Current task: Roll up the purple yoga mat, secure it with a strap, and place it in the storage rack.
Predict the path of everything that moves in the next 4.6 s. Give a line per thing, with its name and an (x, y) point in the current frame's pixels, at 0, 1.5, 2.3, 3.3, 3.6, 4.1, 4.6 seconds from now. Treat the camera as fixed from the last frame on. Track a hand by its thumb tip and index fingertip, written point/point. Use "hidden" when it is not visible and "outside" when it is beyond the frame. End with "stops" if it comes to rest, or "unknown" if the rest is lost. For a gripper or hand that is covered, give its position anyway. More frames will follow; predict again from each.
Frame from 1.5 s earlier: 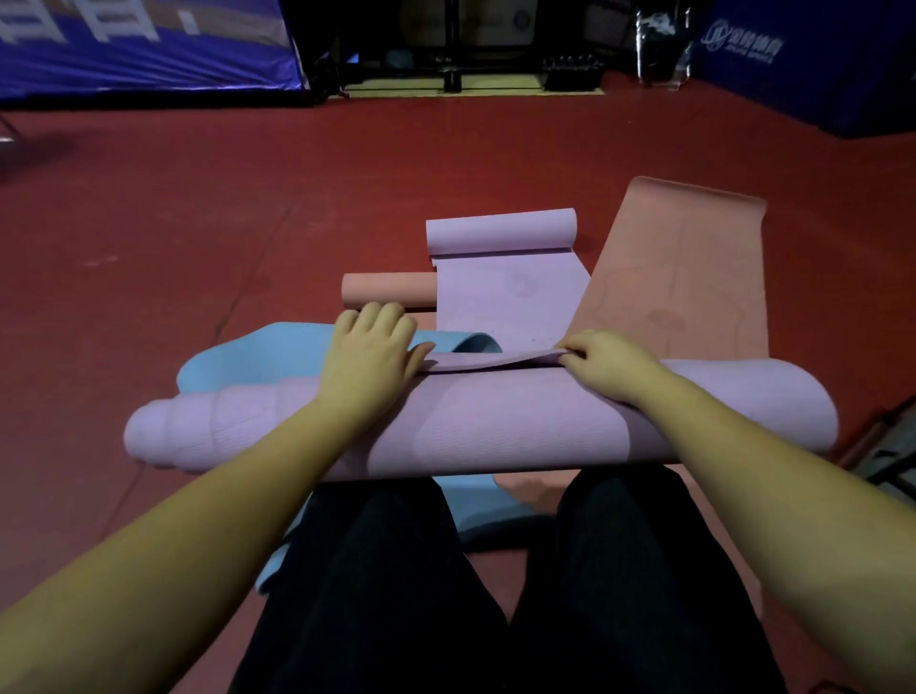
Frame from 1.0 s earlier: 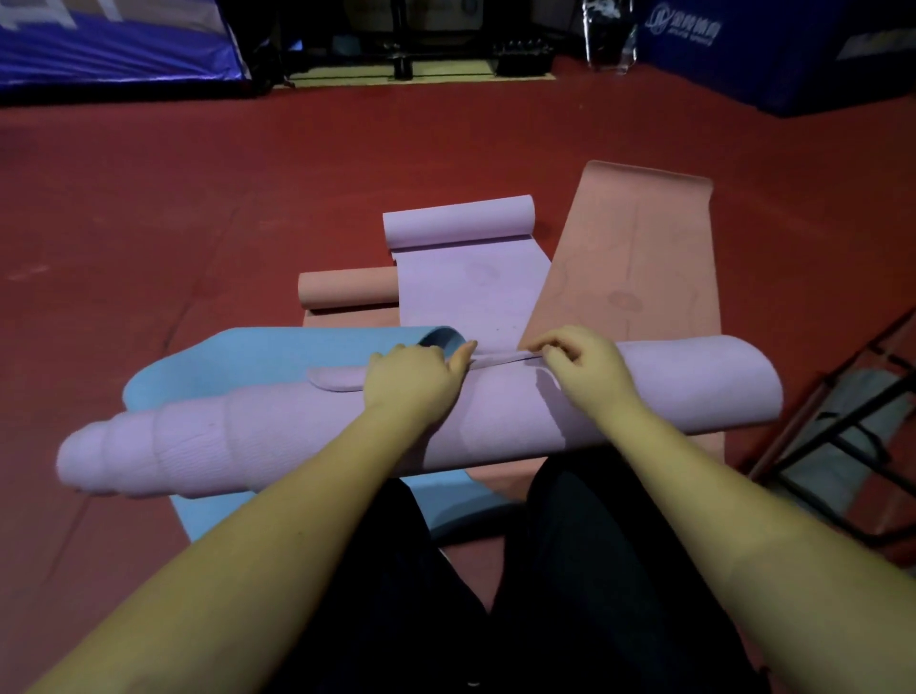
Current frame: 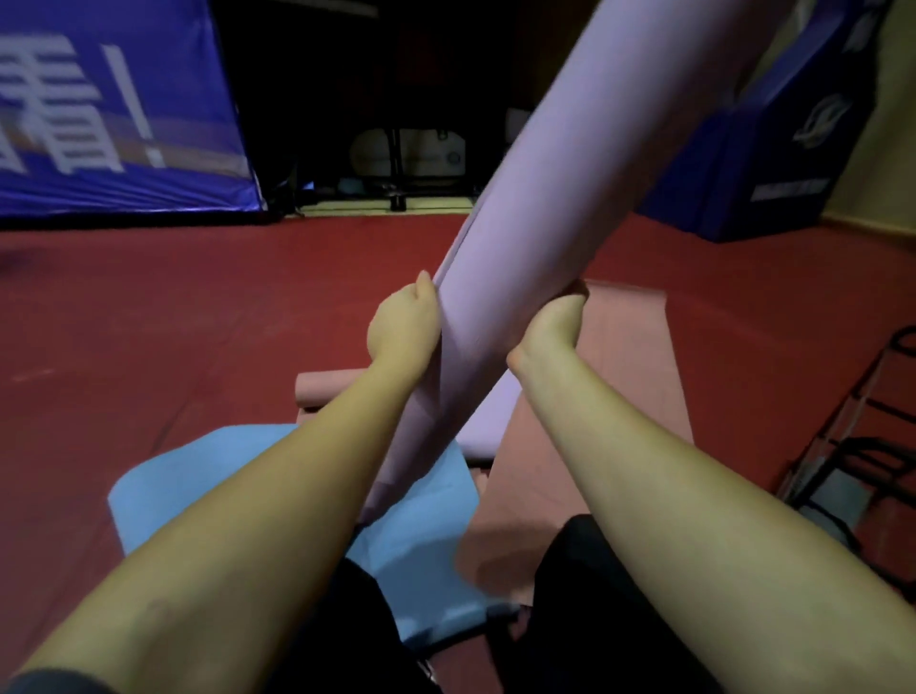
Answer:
purple yoga mat: (501, 279) (502, 533) (498, 573) (501, 569) (502, 567) (506, 576) (502, 584)
left hand: (419, 273)/(428, 297) (430, 459)/(470, 470) (444, 483)/(472, 481) (449, 455)/(472, 446) (460, 449)/(475, 433) (463, 476)/(473, 474) (485, 484)/(467, 441)
right hand: (571, 272)/(538, 264) (569, 425)/(527, 435) (549, 481)/(538, 473) (571, 443)/(539, 447) (551, 433)/(534, 423) (549, 452)/(531, 453) (534, 443)/(516, 469)

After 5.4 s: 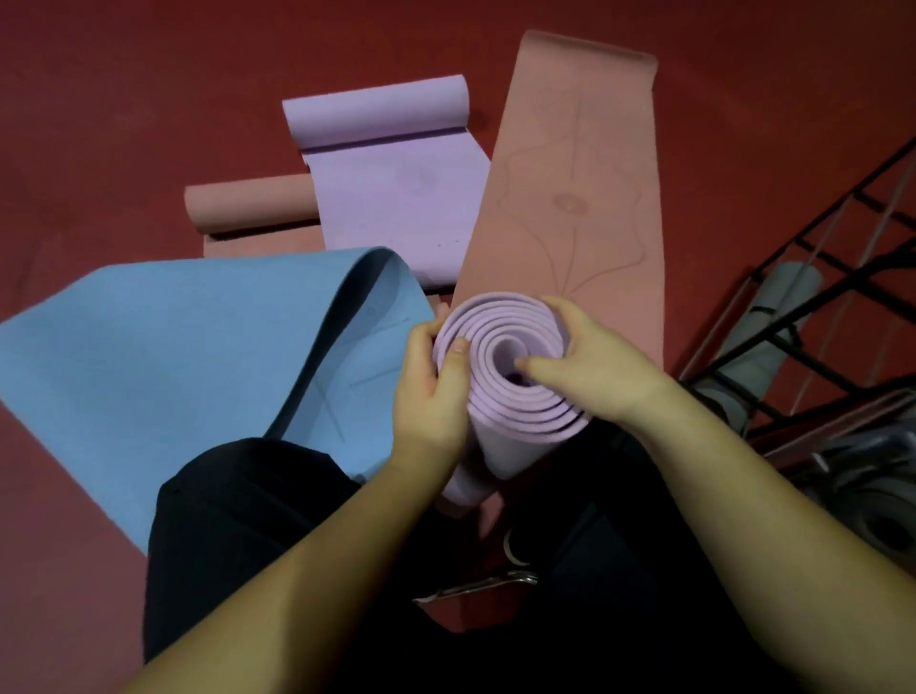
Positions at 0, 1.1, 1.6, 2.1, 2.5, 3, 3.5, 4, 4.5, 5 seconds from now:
purple yoga mat: (498, 446) (685, 376) (732, 419) (731, 412) (698, 398) (574, 414) (490, 452) (488, 470) (488, 449) (505, 416)
black elastic strap: hidden (785, 488) (759, 508) (741, 523) (867, 369) (729, 248) (508, 286) (495, 305) (563, 346) (497, 390)
left hand: (466, 334)/(468, 326) (731, 407)/(695, 330) (750, 454)/(748, 377) (753, 448)/(733, 371) (712, 429)/(695, 347) (598, 421)/(556, 314) (523, 435)/(461, 287) (501, 450)/(463, 268) (491, 407)/(476, 285) (522, 388)/(493, 281)
right hand: (519, 357)/(521, 304) (794, 383)/(763, 381) unknown

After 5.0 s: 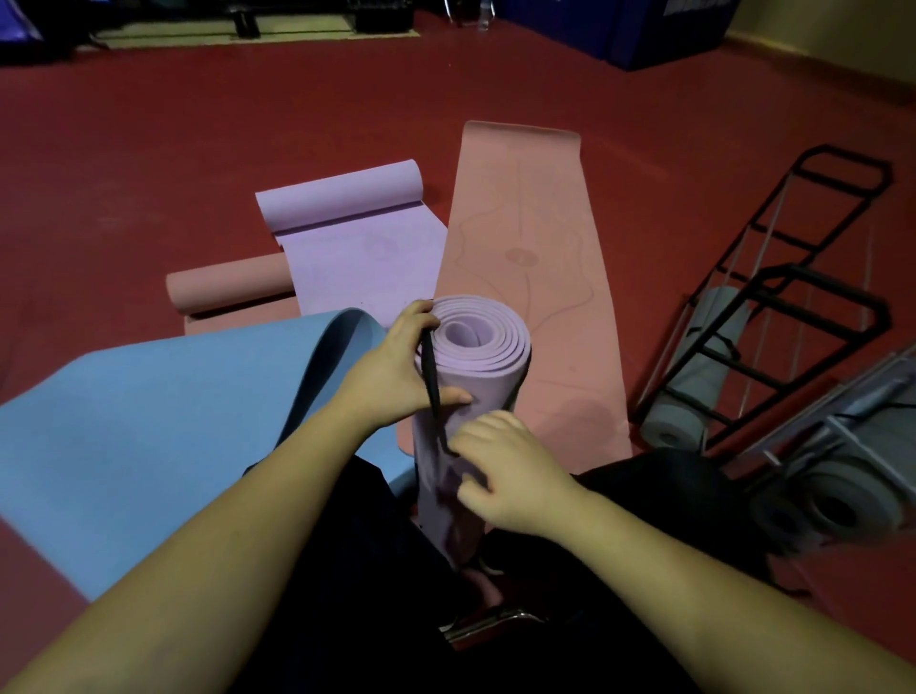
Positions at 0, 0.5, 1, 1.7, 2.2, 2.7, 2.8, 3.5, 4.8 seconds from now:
purple yoga mat: (461, 429) (469, 440) (465, 441) (456, 435) (466, 418) (469, 410) (468, 414) (478, 397) (599, 387)
black elastic strap: (432, 386) (460, 393) (436, 395) (451, 417) (472, 415) (474, 415) (472, 429) (482, 414) (656, 332)
left hand: (471, 402)/(439, 318) (482, 389)/(441, 320) (400, 350)/(407, 339) (390, 310)/(442, 322) (423, 358)/(440, 377) (430, 352)/(441, 368) (433, 378)/(433, 397) (441, 368)/(453, 387) (616, 376)/(589, 349)
right hand: (471, 475)/(465, 460) (533, 349)/(526, 370) (502, 341)/(518, 359) (530, 316)/(523, 319) (520, 372)/(503, 382) (511, 363)/(490, 382) (508, 382)/(493, 397) (516, 392)/(496, 397) (632, 427)/(609, 430)

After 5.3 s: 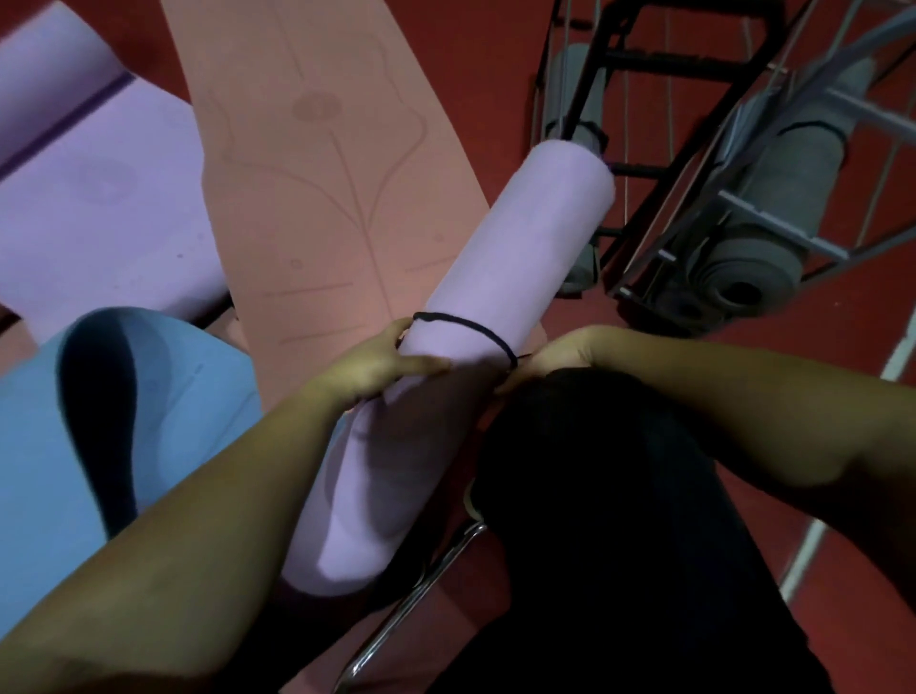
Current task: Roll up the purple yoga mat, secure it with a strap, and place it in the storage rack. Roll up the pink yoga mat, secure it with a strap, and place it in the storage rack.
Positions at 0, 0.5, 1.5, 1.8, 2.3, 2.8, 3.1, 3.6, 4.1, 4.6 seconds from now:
purple yoga mat: (451, 358) (493, 362) (566, 283) (583, 249) (605, 210) (635, 199) (633, 148) (625, 129) (618, 107) (602, 118)
black elastic strap: (469, 325) (508, 329) (560, 262) (575, 228) (589, 176) (613, 164) (613, 114) (608, 99) (601, 84) (594, 69)
pink yoga mat: (316, 107) (316, 107) (316, 107) (316, 107) (316, 107) (316, 107) (316, 107) (316, 107) (316, 107) (358, 104)
left hand: (450, 369)/(429, 325) (502, 359)/(483, 318) (566, 297)/(527, 260) (570, 279)/(528, 283) (599, 278)/(558, 284) (615, 307)/(578, 300) (627, 241)/(589, 233) (633, 259)/(595, 253) (629, 201)/(580, 209) (446, 346)/(429, 354)

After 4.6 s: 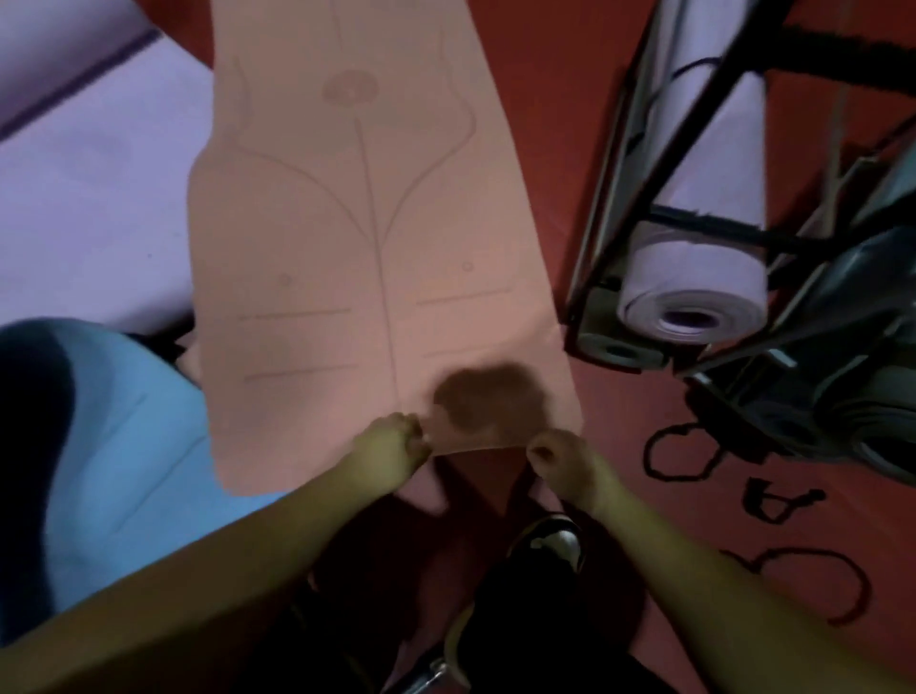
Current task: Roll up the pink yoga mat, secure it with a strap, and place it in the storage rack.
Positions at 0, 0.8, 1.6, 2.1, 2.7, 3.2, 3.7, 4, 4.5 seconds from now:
pink yoga mat: (351, 93) (376, 225) (278, 89) (219, 188) (259, 218) (250, 226) (237, 228) (246, 225) (251, 227)
left hand: (429, 441)/(411, 438) (324, 468)/(331, 440) outside unknown
right hand: (524, 460)/(529, 466) (483, 440)/(474, 423) (420, 295)/(414, 274) unknown

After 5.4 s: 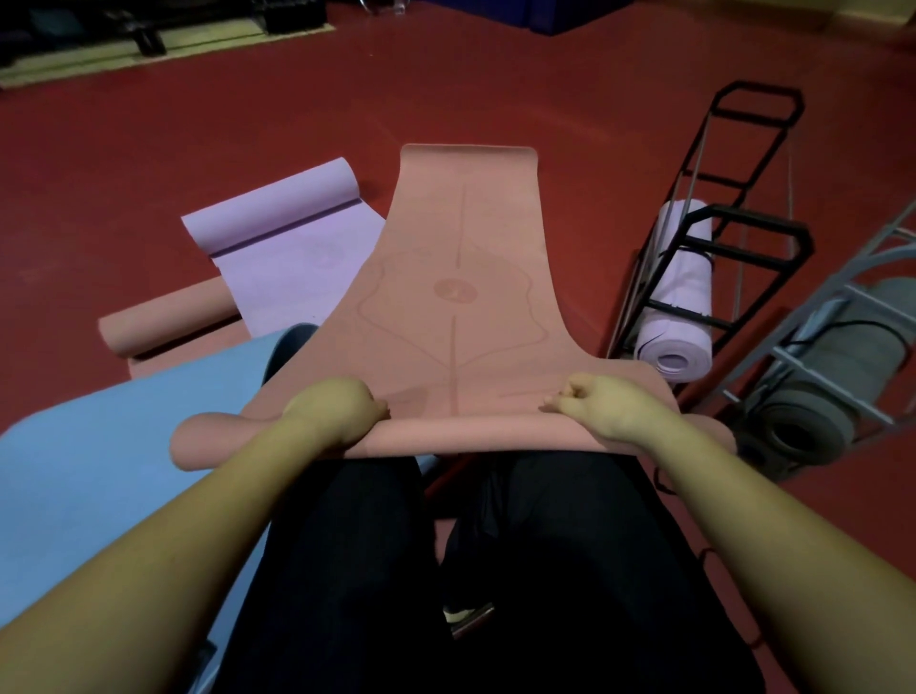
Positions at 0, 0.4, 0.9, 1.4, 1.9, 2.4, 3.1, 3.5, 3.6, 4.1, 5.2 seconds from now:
pink yoga mat: (455, 292) (453, 293) (460, 295) (454, 298) (453, 304) (455, 298) (452, 302) (453, 303) (450, 313) stops
left hand: (379, 411)/(361, 426) (390, 410)/(367, 429) (388, 373)/(369, 401) (382, 387)/(362, 412) (379, 382)/(360, 396) (389, 397)/(376, 412) (385, 371)/(360, 411) (383, 360)/(361, 378) (384, 377)/(365, 393) (391, 387)/(384, 402) (394, 361)/(370, 407)
right hand: (544, 402)/(570, 416) (552, 393)/(584, 423) (548, 397)/(575, 416) (538, 367)/(559, 392) (538, 383)/(560, 396) (538, 390)/(569, 411) (536, 359)/(549, 377) (549, 367)/(564, 377) (547, 381)/(556, 390) (558, 400)/(577, 416) (545, 370)/(568, 387)

